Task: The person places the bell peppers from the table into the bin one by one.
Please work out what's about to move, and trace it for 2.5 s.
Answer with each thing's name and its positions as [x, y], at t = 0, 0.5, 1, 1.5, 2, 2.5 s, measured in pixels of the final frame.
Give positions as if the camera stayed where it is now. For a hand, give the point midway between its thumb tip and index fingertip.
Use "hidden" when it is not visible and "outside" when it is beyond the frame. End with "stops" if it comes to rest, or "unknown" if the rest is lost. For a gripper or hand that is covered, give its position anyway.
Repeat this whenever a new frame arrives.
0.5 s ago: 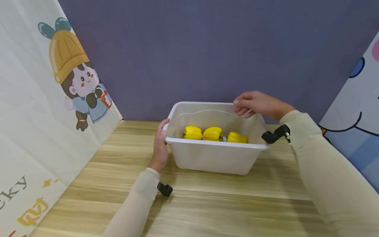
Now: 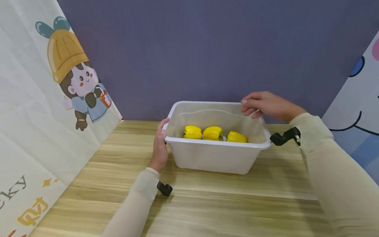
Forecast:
left hand: [167, 125] [164, 127] [168, 124] [178, 116] [179, 114] [175, 116]
right hand: [244, 103] [251, 105] [258, 98] [264, 90] [271, 93] [276, 106]

